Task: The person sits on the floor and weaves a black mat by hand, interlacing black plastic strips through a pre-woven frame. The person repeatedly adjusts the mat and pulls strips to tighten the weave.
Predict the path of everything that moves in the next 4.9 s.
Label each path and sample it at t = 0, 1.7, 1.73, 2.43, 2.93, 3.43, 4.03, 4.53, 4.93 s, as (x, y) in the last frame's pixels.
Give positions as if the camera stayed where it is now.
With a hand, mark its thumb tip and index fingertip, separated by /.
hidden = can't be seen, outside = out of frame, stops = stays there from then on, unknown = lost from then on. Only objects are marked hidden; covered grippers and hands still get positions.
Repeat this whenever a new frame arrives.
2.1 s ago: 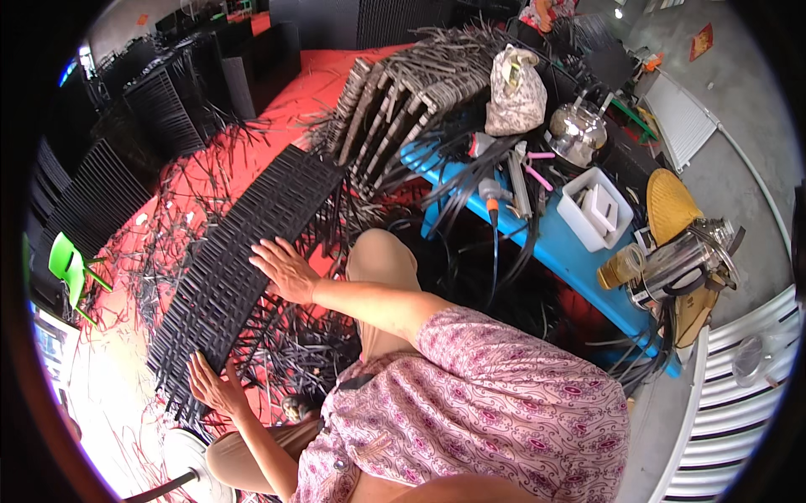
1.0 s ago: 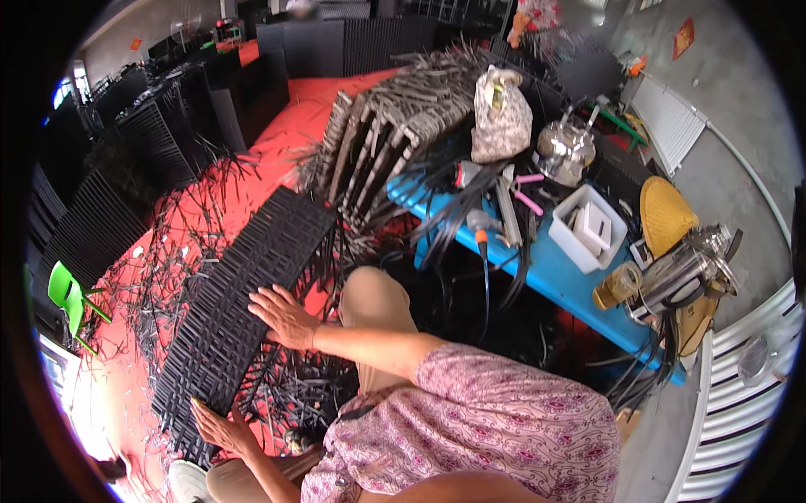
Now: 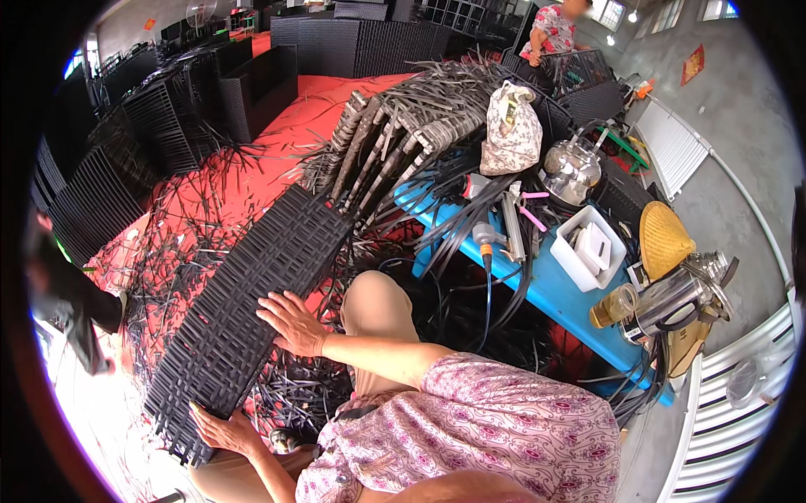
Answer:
black woven mat panel: (239, 312) (238, 318) (236, 322) (240, 317) (231, 332) (221, 344) (231, 343) (236, 337) (239, 333)
left hand: (224, 405)/(189, 406) (196, 424)/(170, 416) (194, 426)/(166, 418) (225, 400)/(193, 379) (252, 383)/(227, 367) (261, 374)/(229, 357) (263, 375)/(233, 361) stops
right hand: (276, 342)/(259, 310) (263, 371)/(246, 336) (262, 376)/(244, 340) (259, 369)/(240, 342) (265, 369)/(242, 354) (269, 367)/(244, 344) (294, 341)/(271, 315) (310, 328)/(291, 305) (315, 321)/(299, 296)

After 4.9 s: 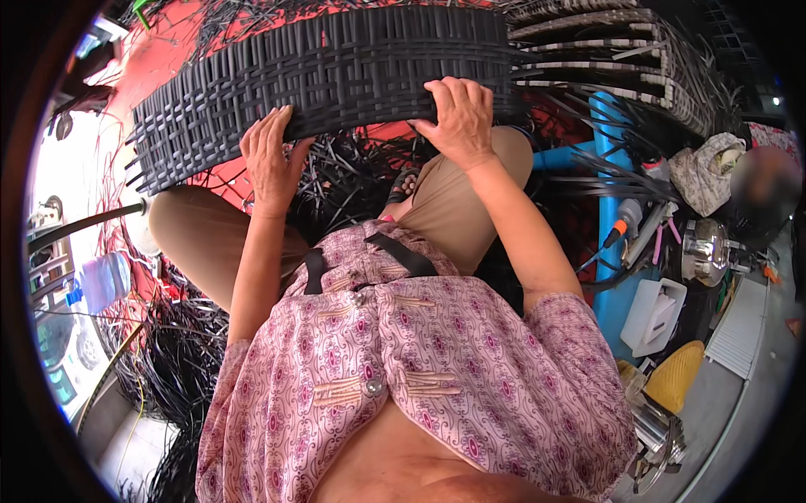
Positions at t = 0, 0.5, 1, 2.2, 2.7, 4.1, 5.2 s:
black woven mat panel: (325, 75) (331, 72) (331, 72) (318, 79) (316, 84) (278, 98) (279, 106)
right hand: (419, 122)/(428, 86) (415, 118)/(443, 73) (520, 89)/(520, 91) (519, 85)/(532, 82) (413, 125)/(428, 105) (292, 134)/(288, 124) (295, 145)/(293, 134)

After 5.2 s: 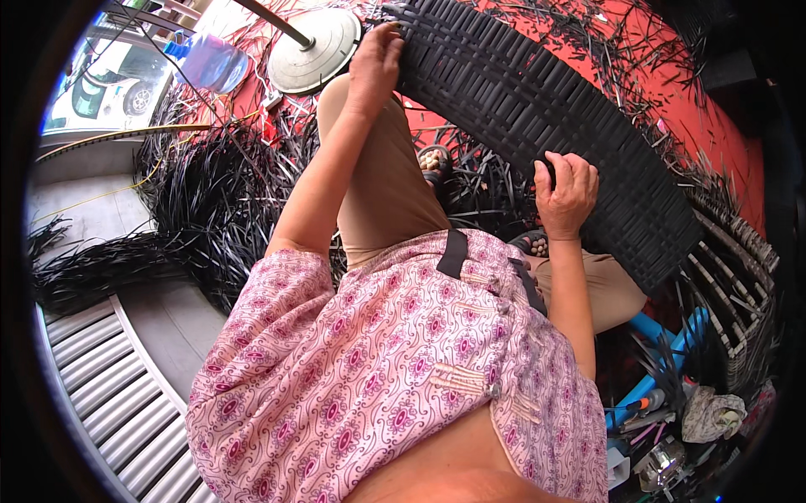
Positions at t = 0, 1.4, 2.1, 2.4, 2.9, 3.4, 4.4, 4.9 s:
black woven mat panel: (560, 126) (568, 139) (553, 123) (554, 113) (556, 127) (542, 123) (566, 141) (565, 147)
left hand: (401, 41)/(394, 25) (475, 130)/(496, 106) (462, 137)/(469, 103) (424, 91)/(416, 61) (399, 37)/(374, 23) (370, 12)/(356, 1) (541, 160)/(559, 135) (539, 164)/(558, 147)
right hand: (540, 162)/(550, 155) (512, 176)/(531, 148) (615, 253)/(635, 244) (650, 265)/(665, 263) (675, 265)/(673, 264) (661, 266)/(654, 262) (648, 241)/(631, 245) (628, 240)/(634, 236)

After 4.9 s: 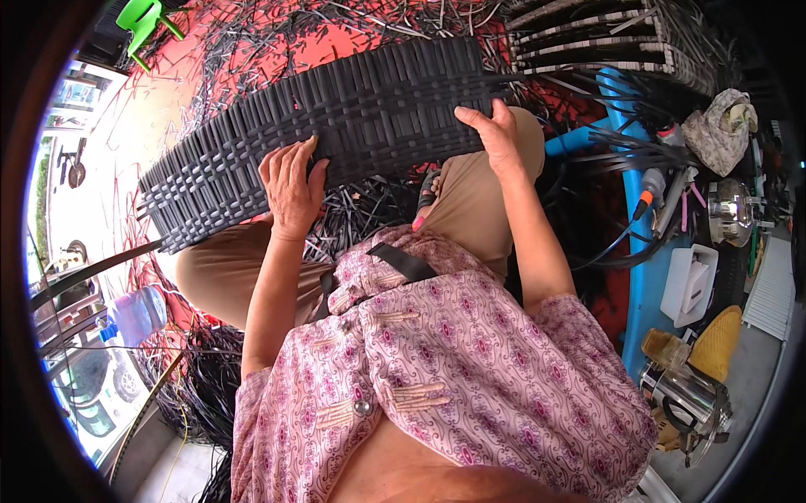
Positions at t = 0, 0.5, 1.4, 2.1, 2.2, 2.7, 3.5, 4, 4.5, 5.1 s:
black woven mat panel: (321, 128) (335, 129) (346, 131) (342, 135) (344, 131) (337, 135) (289, 141) (278, 154) (276, 126) (284, 117)
black plastic strip: hidden hidden hidden hidden hidden (541, 145) (441, 13) (414, 38) (428, 35) (429, 34)
left hand: (322, 161)/(312, 137) (315, 161)/(306, 137) (301, 174)/(285, 147) (301, 175)/(284, 149) (302, 173)/(285, 147) (305, 173)/(291, 146) (361, 202)/(327, 139) (316, 189)/(317, 143) (305, 146)/(291, 113) (315, 140)/(299, 106)
right hand: (457, 111)/(464, 102) (542, 90)/(527, 87) (532, 164)/(535, 162) (542, 159)/(542, 161) (543, 157)/(541, 158) (541, 153)/(540, 159) (435, 3)/(447, 13) (414, 57)/(425, 52) (434, 35)/(458, 43) (438, 31)/(462, 37)

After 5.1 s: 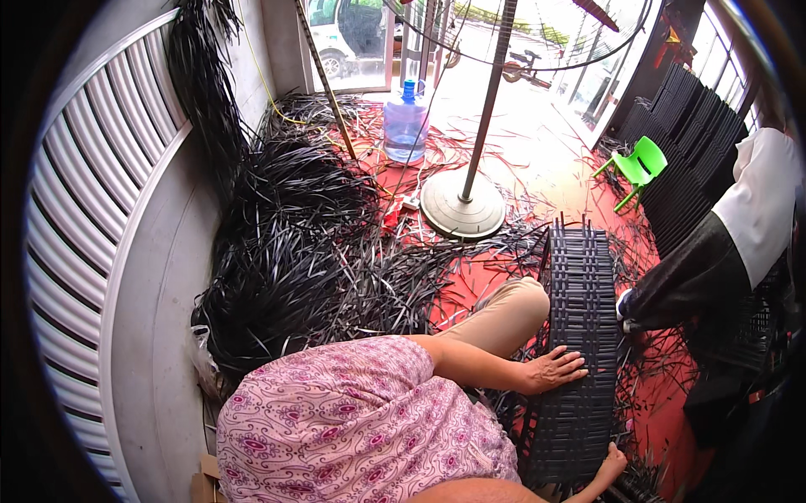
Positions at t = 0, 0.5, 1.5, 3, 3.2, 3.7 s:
black plastic strip: (613, 438) (613, 451) (619, 445) (571, 411) stops
left hand: (558, 380)/(587, 371) (561, 388)/(586, 378) (592, 408)/(602, 407) (570, 408)/(585, 407) (572, 404)/(585, 406) (580, 409)/(586, 405)
right hand: (616, 443)/(611, 459) (613, 455)/(607, 467) (609, 446)/(610, 456) (559, 430)/(578, 413) stops

